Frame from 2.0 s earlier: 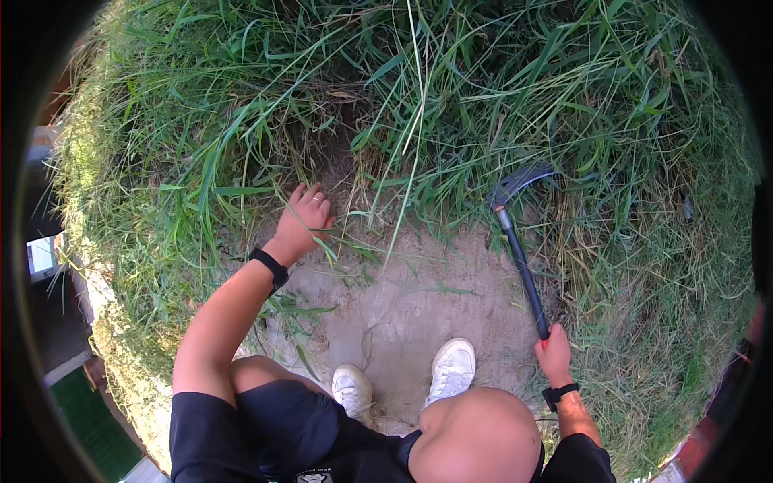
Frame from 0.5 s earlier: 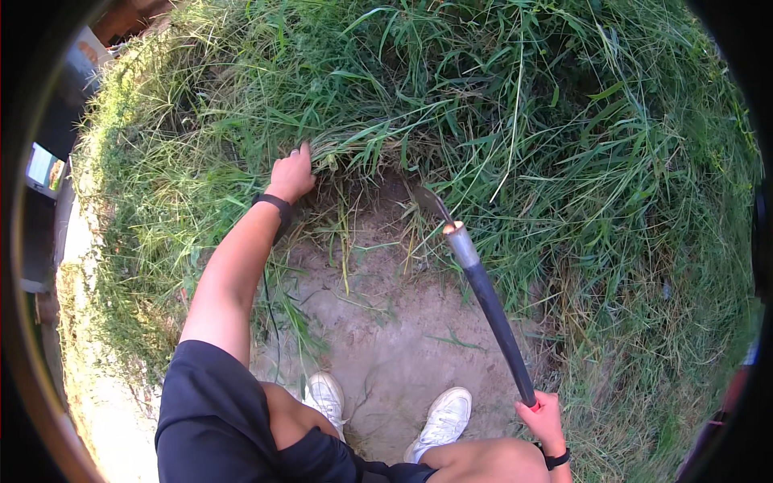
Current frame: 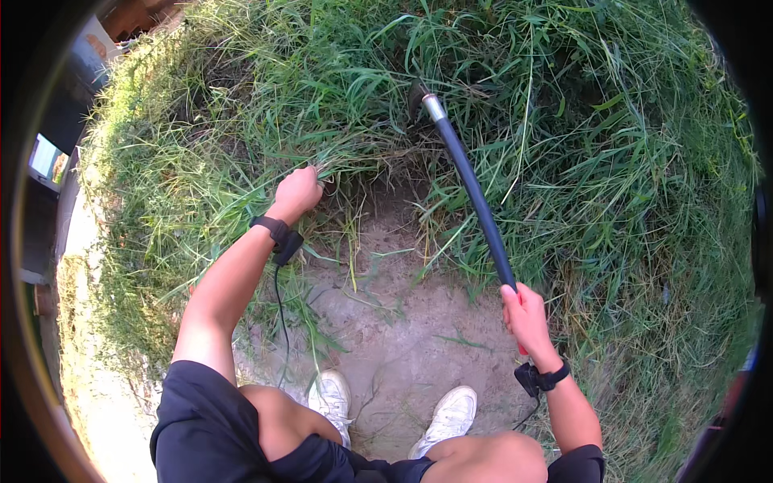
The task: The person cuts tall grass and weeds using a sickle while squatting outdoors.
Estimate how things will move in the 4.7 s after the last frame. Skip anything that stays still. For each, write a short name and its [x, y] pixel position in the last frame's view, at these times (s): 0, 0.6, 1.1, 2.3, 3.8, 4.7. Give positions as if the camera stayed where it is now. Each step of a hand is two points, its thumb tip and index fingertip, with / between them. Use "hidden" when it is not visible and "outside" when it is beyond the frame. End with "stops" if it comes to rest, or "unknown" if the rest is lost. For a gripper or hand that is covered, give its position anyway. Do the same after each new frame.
long-handled sickle: [469, 184] [484, 196] [506, 243] [480, 208] [457, 194] [468, 230]
handful of green grass: [332, 163] [341, 172] [376, 163] [366, 174] outside hidden
left hand: [312, 185]/[307, 183] [324, 196]/[314, 193] [344, 192]/[343, 162] [393, 199]/[388, 194] outside [340, 173]/[306, 142]
right hand: [502, 287]/[505, 307] [507, 263]/[511, 286] [512, 317]/[508, 337] [495, 285]/[493, 302] [495, 297]/[498, 310] [490, 325]/[496, 340]

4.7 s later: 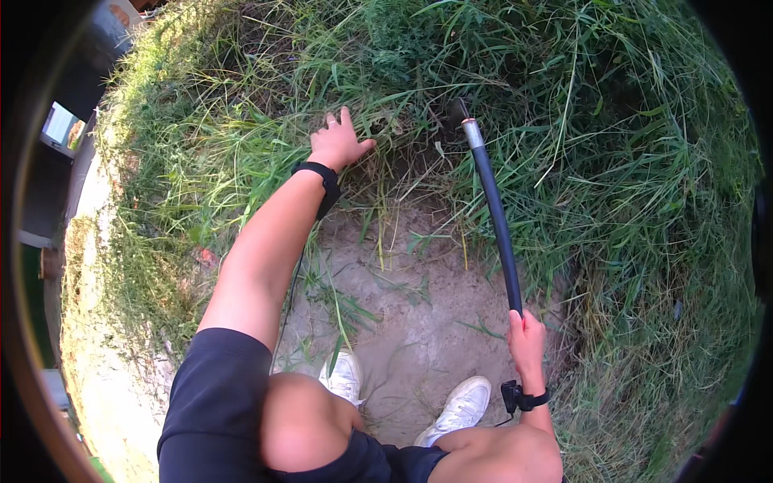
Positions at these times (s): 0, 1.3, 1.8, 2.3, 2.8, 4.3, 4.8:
long-handled sickle: [496, 215] [464, 113] [515, 136] [482, 95] [447, 84] [500, 136] [519, 251]
large bundle of green and dry grass: [362, 115] [375, 147] [365, 130] [358, 127] [379, 126] [404, 188] [392, 234]
left hand: [370, 144]/[337, 110] [374, 179]/[363, 191] [354, 165]/[326, 130] [328, 156]/[326, 153] [357, 160]/[343, 154] [333, 231]/[330, 230] [334, 267]/[333, 263]
right hand: [509, 313]/[513, 330] [499, 174]/[506, 200] [542, 213]/[541, 237] [512, 149]/[517, 176] [461, 117]/[468, 147] [546, 259]/[545, 280] [568, 331]/[576, 343]

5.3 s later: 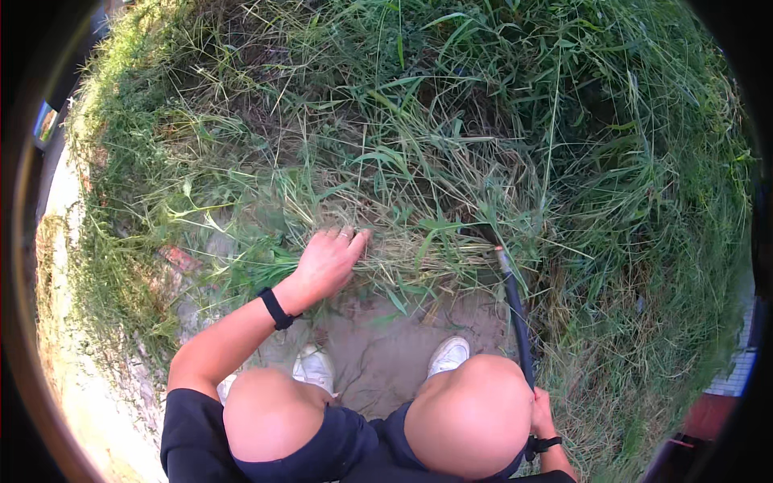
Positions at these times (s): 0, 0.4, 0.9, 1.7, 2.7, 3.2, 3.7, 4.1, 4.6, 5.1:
long-handled sickle: [518, 320] [521, 393] [537, 218] [418, 191] [474, 249] [460, 242] [466, 231] [464, 238] [460, 205] [390, 107]
large bundle of green and dry grass: [405, 248] [451, 261] [322, 262] hidden hidden hidden hidden hidden hidden hidden
thick branching weed stalk: hidden hidden hidden [371, 108] [371, 108] [371, 108] [371, 108] [363, 101] [347, 107] [325, 125]
left hand: [345, 261]/[359, 234] [398, 278]/[430, 250] [222, 286]/[221, 279] [202, 372]/[191, 363] [363, 232]/[369, 210] [323, 210]/[333, 201] [339, 151]/[347, 147] [363, 107]/[353, 118] [362, 119]/[366, 125] [312, 169]/[312, 191]
right hand: [524, 389]/[524, 403] [524, 444]/[524, 453] [528, 320]/[524, 338] [470, 280]/[477, 295] [495, 331]/[499, 344] [490, 329]/[493, 340] [486, 322]/[487, 331] [491, 327]/[494, 336] [507, 300]/[517, 311] [431, 157]/[441, 183]

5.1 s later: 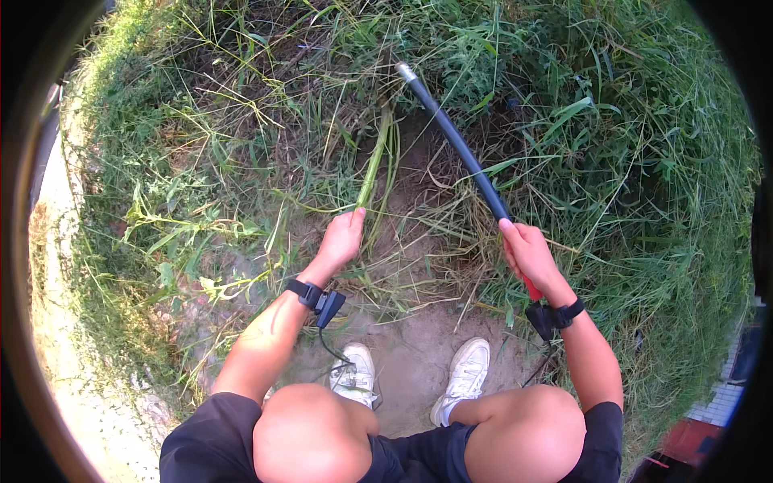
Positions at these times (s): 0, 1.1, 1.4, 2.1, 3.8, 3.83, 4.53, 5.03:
long-handled sickle: [465, 157] [462, 198] [439, 197] [403, 181] [391, 197] [389, 200] [452, 205] [422, 200]
thick branching weed stalk: [377, 155] [335, 140] [277, 132] [77, 259] [109, 314] [124, 311] [138, 295] [154, 336]
left hand: [359, 207]/[358, 230] [204, 254]/[182, 288] [133, 306]/[123, 352] unknown
right hand: [502, 225]/[508, 253] [505, 281]/[508, 298] [492, 278]/[496, 295] [470, 253]/[480, 274] [463, 269]/[473, 286] [460, 269]/[470, 285] [508, 297]/[517, 312] [498, 293]/[512, 302]

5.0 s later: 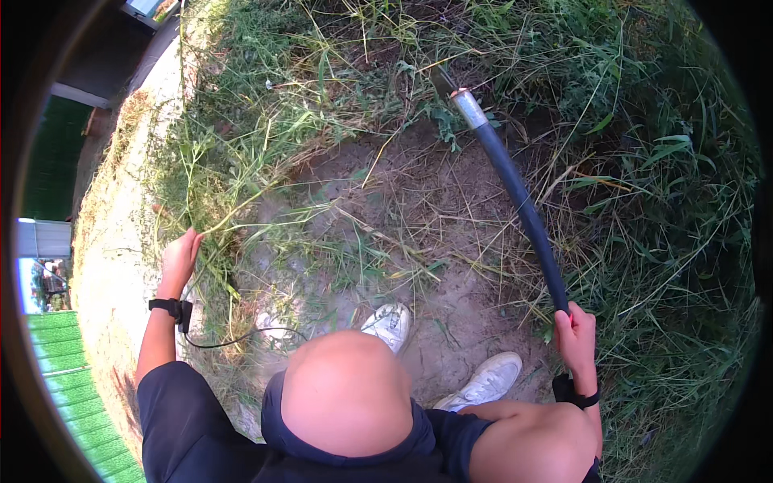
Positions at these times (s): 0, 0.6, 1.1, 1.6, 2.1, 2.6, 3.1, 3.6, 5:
long-handled sickle: [517, 193] [517, 190] [562, 202] [568, 223] [499, 228] [511, 223] [540, 194] [550, 186] [577, 188]
thick branching weed stalk: [220, 223] [146, 423] hidden hidden hidden hidden hidden hidden hidden
tuft of dry grass and leafy weeds: hidden hidden hidden hidden hidden [411, 122] [411, 122] [411, 122] [436, 141]
left hand: [197, 237]/[191, 240] [191, 465]/[191, 470] [430, 151]/[422, 146] [402, 152]/[419, 114] [398, 160]/[413, 123] [364, 155]/[351, 107] [375, 150]/[353, 119] [373, 172]/[354, 124] [359, 173]/[361, 155]
right hand: [554, 312]/[563, 328] [551, 290]/[557, 309] [553, 303]/[562, 313] [546, 318]/[549, 329] [524, 324]/[534, 326] [529, 322]/[539, 325] [560, 305]/[574, 315] [566, 300]/[578, 311] [585, 282]/[581, 309]

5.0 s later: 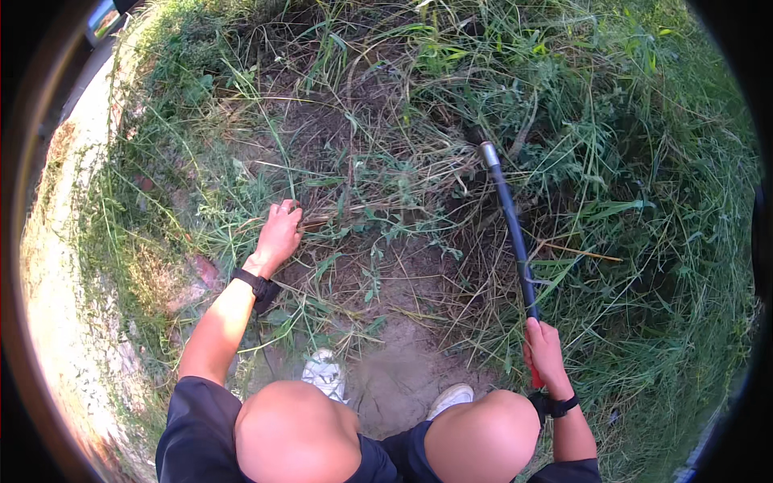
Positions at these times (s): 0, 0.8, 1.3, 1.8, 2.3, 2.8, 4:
long-handled sickle: [515, 235] [493, 245] [510, 250] [500, 237] [529, 256] [501, 237] [526, 318]
tuft of dry grass and leafy weeds: [374, 199] [424, 158] [442, 158] [430, 171] [456, 192] [443, 193] [469, 244]
left hand: [295, 232]/[296, 213] [434, 208]/[426, 163] [410, 189]/[428, 146] [405, 205]/[397, 198] [409, 218]/[409, 210] [410, 231]/[403, 219] [404, 260]/[407, 248]
right hand: [529, 319]/[528, 342] [500, 316]/[494, 329] [519, 331]/[513, 347] [513, 316]/[509, 333] [544, 350]/[542, 369] [516, 332]/[521, 338] [512, 416]/[514, 417]

